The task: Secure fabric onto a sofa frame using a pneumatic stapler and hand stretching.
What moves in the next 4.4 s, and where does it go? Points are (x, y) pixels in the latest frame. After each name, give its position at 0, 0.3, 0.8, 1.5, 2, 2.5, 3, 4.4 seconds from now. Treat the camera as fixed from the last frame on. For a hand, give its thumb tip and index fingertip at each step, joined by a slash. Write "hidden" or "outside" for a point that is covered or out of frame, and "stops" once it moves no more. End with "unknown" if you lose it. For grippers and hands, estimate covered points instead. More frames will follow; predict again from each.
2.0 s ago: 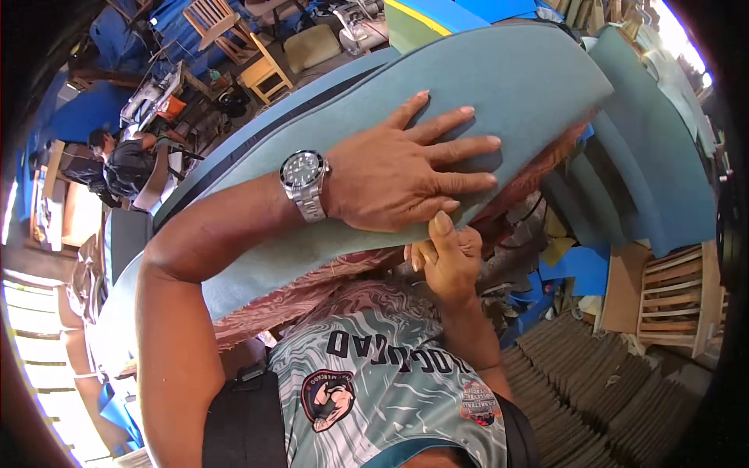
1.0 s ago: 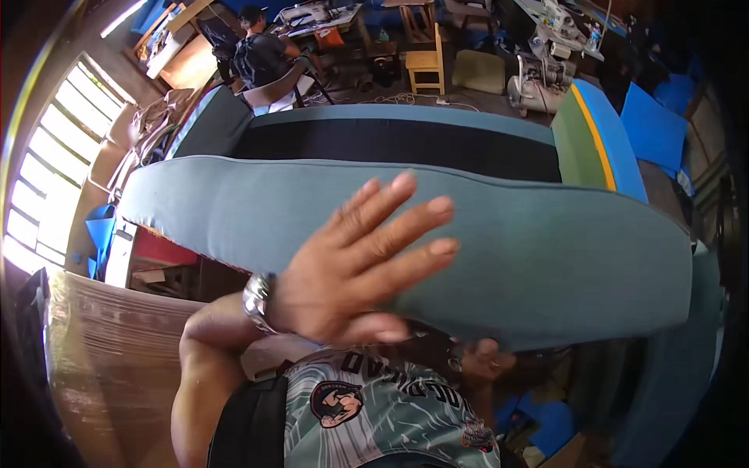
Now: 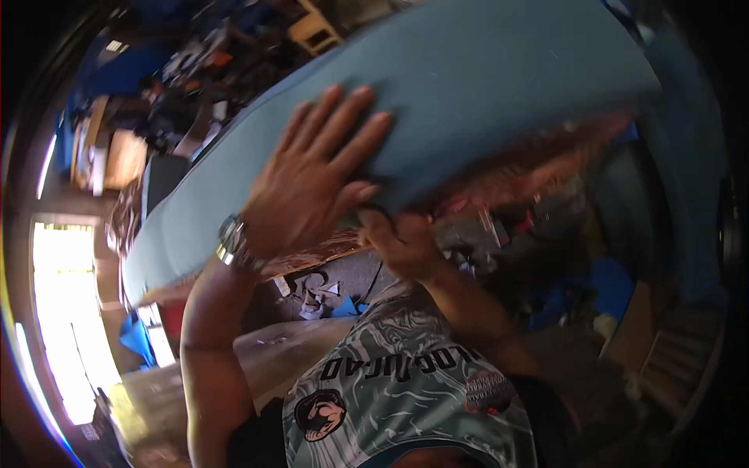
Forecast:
red and grey pneumatic stapler: (506, 225) (506, 225) (507, 228) (449, 268) (418, 248) (474, 258) (657, 228) (509, 219)
teal sofa backrest fabric cover: (380, 123) (441, 95) (397, 114) (329, 136) (323, 143) (342, 137) (398, 106) (385, 118)
left hand: (368, 182)/(371, 111) (358, 194)/(362, 118) (352, 215)/(373, 130) (368, 193)/(387, 117) (353, 182)/(388, 114) (371, 202)/(377, 111) (358, 190)/(350, 110) (368, 205)/(340, 154)
right hand: (359, 215)/(355, 234) (416, 227)/(413, 217) (516, 226)/(518, 217) (425, 281)/(448, 256) (394, 267)/(413, 244) (466, 278)/(478, 272) (623, 261)/(647, 230) (500, 228)/(500, 211)

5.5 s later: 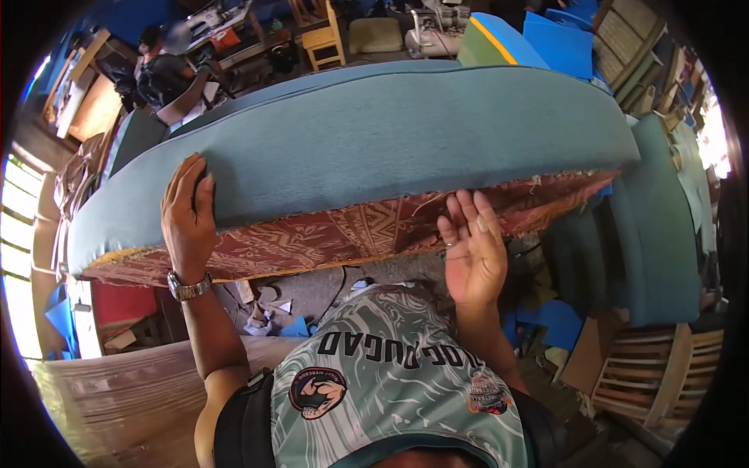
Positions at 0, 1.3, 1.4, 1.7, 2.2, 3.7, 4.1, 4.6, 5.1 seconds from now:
teal sofa backrest fabric cover: (345, 146) (360, 142) (357, 140) (371, 142) (363, 170) (377, 167) (365, 184) (388, 174) (383, 143)
left hand: (206, 179)/(201, 161) (286, 215)/(289, 180) (281, 215)/(287, 179) (310, 198)/(337, 180) (445, 145)/(475, 149) (433, 165)/(475, 162) (447, 163)/(482, 167) outside (341, 91)/(340, 91)
right hand: (484, 223)/(477, 193) (449, 206)/(442, 197) (451, 209)/(443, 196) (465, 216)/(455, 201) (463, 191)/(443, 190) (448, 203)/(436, 195) (465, 202)/(447, 198) (457, 234)/(440, 236) (454, 225)/(433, 208)

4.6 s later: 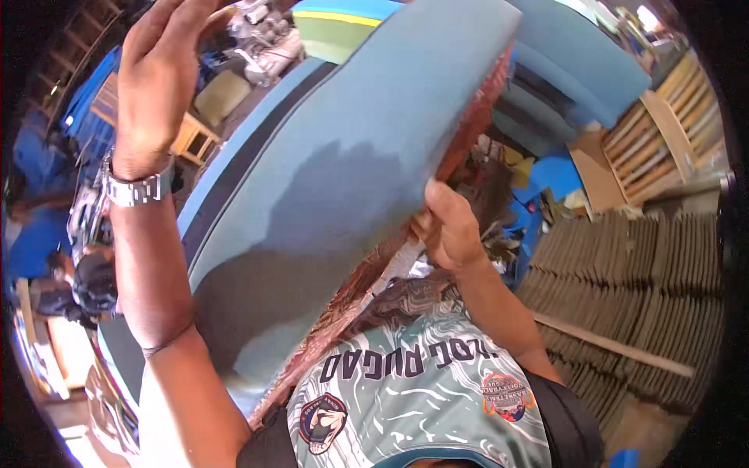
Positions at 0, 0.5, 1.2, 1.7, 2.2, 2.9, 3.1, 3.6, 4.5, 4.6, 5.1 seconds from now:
red and grey pneumatic stapler: hidden hidden (460, 180) (460, 180) (460, 180) (460, 180) (460, 180) (460, 180) (463, 196) (463, 205) (468, 201)
teal sofa backrest fabric cover: (339, 193) (314, 173) (307, 169) (311, 165) (329, 162) (329, 159) (336, 155) (385, 92) (287, 179) (299, 163) (353, 120)
left hand: outside (241, 161)/(238, 162) (282, 92)/(297, 100) (293, 61)/(309, 63) (379, 122)/(373, 71) (346, 48)/(331, 27) (378, 96)/(360, 58) (394, 151)/(380, 100) (406, 188)/(361, 86) (402, 187)/(360, 87) (400, 173)/(405, 98)
right hand: (437, 188)/(425, 202) (431, 184)/(401, 186) (386, 204)/(379, 224) (388, 206)/(376, 227) (379, 211)/(378, 228) (373, 203)/(377, 224) (373, 209)/(375, 229) (418, 206)/(413, 201) (468, 204)/(466, 195) (468, 215)/(470, 206) (452, 240)/(454, 210)

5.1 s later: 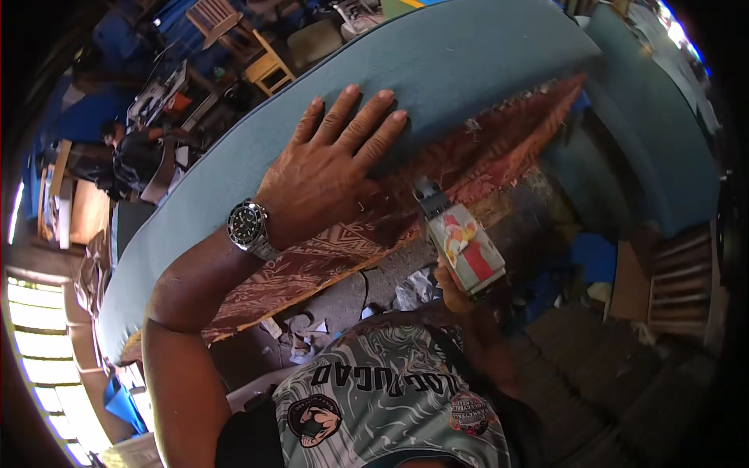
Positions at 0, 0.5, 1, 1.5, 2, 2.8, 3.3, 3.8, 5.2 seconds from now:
red and grey pneumatic stapler: (462, 242) (433, 222) (413, 234) (431, 221) (433, 216) (432, 227) (420, 248) (394, 252) (386, 258)
teal sofa backrest fabric cover: (339, 123) (332, 126) (328, 146) (299, 151) (285, 161) (283, 160) (292, 157) (274, 166) (262, 183)
left hand: (374, 188)/(398, 115) (362, 194)/(407, 121) (366, 207)/(411, 119) (280, 75)/(286, 72) (298, 102)/(306, 73) (330, 199)/(354, 151) (316, 205)/(336, 138) (315, 202)/(330, 130) (297, 217)/(306, 158)
right hand: (423, 271)/(440, 244) (408, 243)/(421, 226) (388, 257)/(407, 225) (402, 246)/(415, 228) (404, 241)/(416, 223) (397, 259)/(411, 238) (388, 269)/(401, 237) (367, 282)/(383, 246) (352, 287)/(364, 262)

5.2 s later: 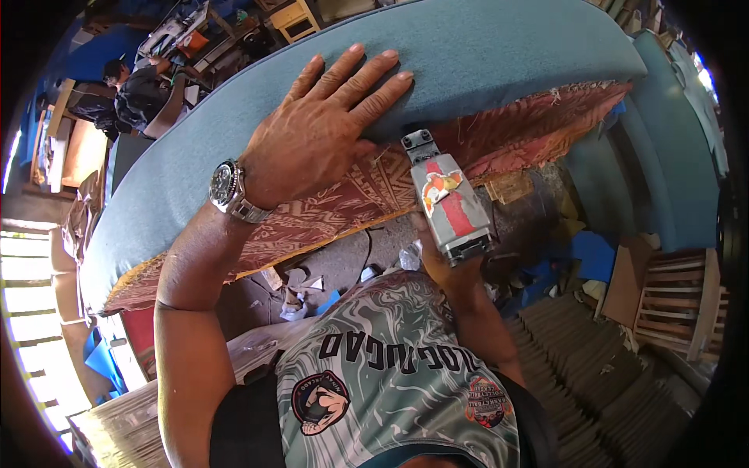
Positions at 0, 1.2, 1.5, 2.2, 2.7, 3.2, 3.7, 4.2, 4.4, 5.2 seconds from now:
red and grey pneumatic stapler: (447, 204) (424, 232) (412, 232) (454, 245) hidden hidden hidden (484, 298) (504, 290) (610, 218)
teal sofa backrest fabric cover: (339, 94) (326, 96) (330, 116) (288, 152) (267, 210) (281, 230) (288, 214) (337, 132) (337, 132) (478, 76)
left hand: (367, 141)/(406, 76) (346, 143)/(360, 77) (339, 157)/(358, 80) (136, 241)/(131, 235) (163, 284)/(144, 267) (158, 275)/(145, 260) (161, 271)/(145, 257) (152, 266)/(132, 254) (133, 224)/(117, 206) (323, 62)/(290, 50)
right hand: (411, 229)/(429, 202) (387, 265)/(403, 224) (385, 261)/(396, 224) (423, 265)/(433, 248) (450, 317)/(461, 312) (455, 360)/(468, 358) (454, 346)/(467, 345) (473, 315)/(482, 314) (499, 297)/(507, 294) (603, 213)/(603, 216)

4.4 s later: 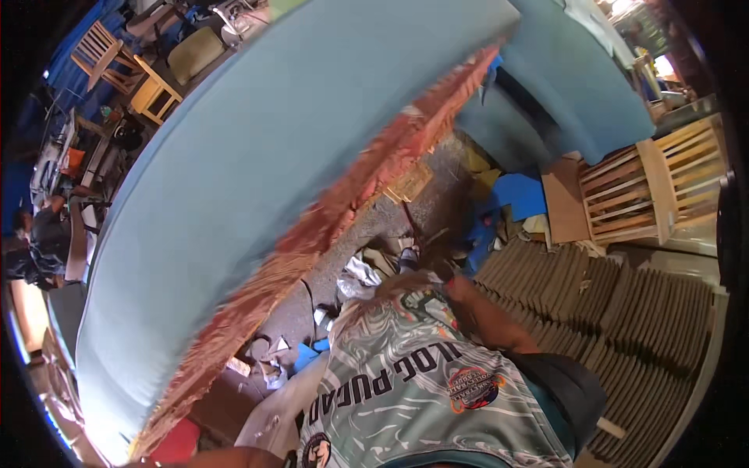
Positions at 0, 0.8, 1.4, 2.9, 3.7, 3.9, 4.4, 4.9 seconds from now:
red and grey pneumatic stapler: (445, 277) (520, 165) (460, 5) outside outside stops
teal sofa backrest fabric cover: (246, 164) (320, 103) (334, 122) (347, 134) (340, 156) (337, 162) (346, 174) (329, 209)
left hand: (107, 403)/(87, 394) (151, 208)/(125, 198) (333, 75)/(236, 74) (452, 73)/(425, 97) (351, 135)/(370, 147) (354, 131)/(397, 135) (386, 112)/(401, 151) (382, 142)/(382, 145)
right hand: (443, 286)/(450, 277) (510, 163)/(512, 165) (466, 16)/(455, 7) outside (243, 22)/(224, 38) (221, 41)/(208, 67) (210, 130)/(223, 147) (234, 127)/(239, 159)

